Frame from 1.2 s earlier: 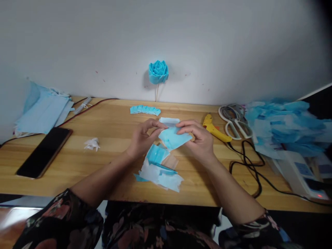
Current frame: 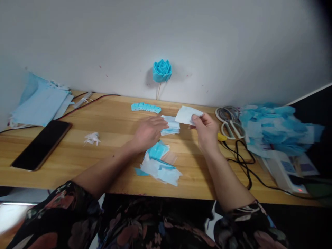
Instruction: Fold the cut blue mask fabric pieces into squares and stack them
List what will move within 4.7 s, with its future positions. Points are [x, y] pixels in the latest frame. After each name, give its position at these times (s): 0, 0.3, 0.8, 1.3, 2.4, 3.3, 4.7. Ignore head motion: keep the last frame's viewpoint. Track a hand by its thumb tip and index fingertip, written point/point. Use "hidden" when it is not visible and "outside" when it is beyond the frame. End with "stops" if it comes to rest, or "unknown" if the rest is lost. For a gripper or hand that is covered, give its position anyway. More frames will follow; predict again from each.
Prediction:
pale blue mask fabric piece: [188, 116] [179, 114] [170, 120] [175, 115] [173, 120] [173, 121] [166, 123]
left hand: [158, 130]/[169, 128] [160, 133]/[170, 134] [160, 134]/[169, 136] [153, 123]/[159, 125] [162, 121]/[165, 108] [159, 123]/[162, 121] [163, 129]/[167, 122]
right hand: [192, 115]/[193, 117] [182, 115]/[184, 115] [173, 119]/[174, 114] [179, 116]/[179, 110] [176, 118]/[179, 107] [179, 119]/[176, 117] [169, 130]/[168, 133]

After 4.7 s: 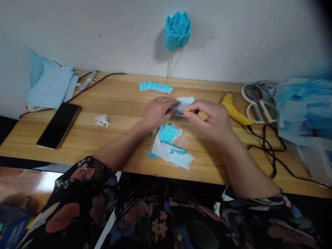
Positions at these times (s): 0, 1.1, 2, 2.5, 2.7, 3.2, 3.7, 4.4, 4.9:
blue and white mask fabric piece: [169, 133] [173, 123] [180, 112] [166, 96] [166, 95] [179, 112] [183, 105] [183, 114] [183, 115]
loose white and blue mask fabric scraps: [173, 154] [172, 144] [176, 135] [178, 135] [176, 146] stops
left hand: [175, 111]/[180, 103] [178, 101]/[186, 100] [179, 112]/[175, 110] [166, 91]/[161, 98] [167, 91]/[161, 96] [178, 110]/[176, 112] [177, 102]/[172, 107] [181, 109]/[176, 114] [184, 110]/[178, 109]
right hand: [184, 111]/[182, 115] [176, 114]/[179, 119] [183, 101]/[173, 108] [172, 125]/[168, 107] [170, 130]/[164, 121] [185, 105]/[184, 98] [194, 98]/[190, 99] [187, 105]/[185, 110] [188, 107]/[184, 112]

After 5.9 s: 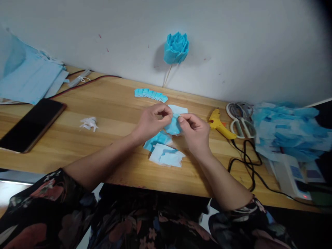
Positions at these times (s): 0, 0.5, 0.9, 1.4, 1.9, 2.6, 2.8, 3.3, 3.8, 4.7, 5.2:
blue and white mask fabric piece: [174, 125] [177, 119] [176, 120] [183, 115] [184, 114] [182, 117] [179, 120] [176, 123] [174, 114] stops
left hand: [170, 115]/[170, 118] [168, 102]/[168, 99] [175, 120]/[177, 100] [170, 108]/[171, 103] [177, 109]/[170, 128] [181, 123]/[176, 130] [174, 114]/[173, 107] [176, 123]/[178, 119] [169, 107]/[161, 113] [171, 111]/[163, 116] [171, 110]/[164, 117]
right hand: [179, 118]/[176, 121] [184, 114]/[182, 118] [183, 115]/[180, 119] [189, 107]/[191, 116] [191, 107]/[187, 112] [187, 109]/[182, 115] [183, 111]/[181, 109] [175, 116]/[174, 107] [187, 112]/[181, 105] [194, 109]/[193, 100] [182, 114]/[181, 116]

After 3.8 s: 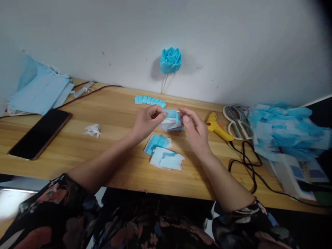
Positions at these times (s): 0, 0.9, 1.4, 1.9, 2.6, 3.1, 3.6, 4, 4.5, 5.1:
blue and white mask fabric piece: [172, 119] [174, 119] [173, 119] [167, 114] [177, 128] [178, 134] [179, 132] [183, 124] stops
left hand: [167, 113]/[160, 119] [169, 116]/[162, 121] [169, 116]/[162, 122] [160, 108]/[156, 115] [173, 122]/[169, 126] [174, 127]/[174, 130] [174, 128]/[177, 131] [173, 121]/[176, 120] [173, 121]/[170, 126] [176, 130]/[176, 120]
right hand: [183, 116]/[178, 110] [190, 113]/[189, 106] [179, 119]/[178, 120] [176, 122]/[175, 124] [186, 113]/[181, 114] [178, 120]/[176, 125] [178, 122]/[177, 127] [190, 112]/[187, 118] [187, 113]/[184, 119] [189, 112]/[184, 117]

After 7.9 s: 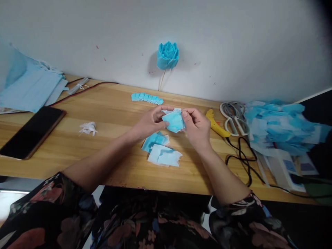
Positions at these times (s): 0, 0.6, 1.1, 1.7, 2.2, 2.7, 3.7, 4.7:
blue and white mask fabric piece: [174, 121] [169, 112] [167, 115] [177, 116] [172, 114] [170, 113] [173, 119] [173, 118]
left hand: [171, 125]/[174, 111] [165, 113]/[164, 99] [166, 115]/[167, 100] [169, 110]/[169, 103] [168, 110]/[163, 120] [168, 108]/[160, 119] [174, 116]/[165, 123] [170, 115]/[164, 121]
right hand: [182, 111]/[179, 115] [175, 117]/[174, 103] [170, 123]/[166, 111] [180, 113]/[180, 104] [187, 109]/[182, 102] [180, 113]/[182, 103] [181, 113]/[180, 108] [183, 113]/[181, 114]

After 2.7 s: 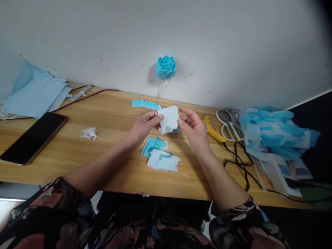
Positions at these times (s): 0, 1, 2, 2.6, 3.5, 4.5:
blue and white mask fabric piece: [169, 119] [171, 124] [171, 124] [173, 126] [169, 118] [167, 117]
left hand: [166, 115]/[159, 125] [172, 122]/[163, 129] [168, 122]/[163, 127] [170, 125]/[165, 130] [166, 116]/[159, 125] [165, 116]/[158, 124]
right hand: [178, 119]/[179, 110] [178, 119]/[178, 115] [180, 119]/[178, 120] [178, 117]/[179, 118] [177, 118]/[174, 111] [175, 120]/[173, 121]

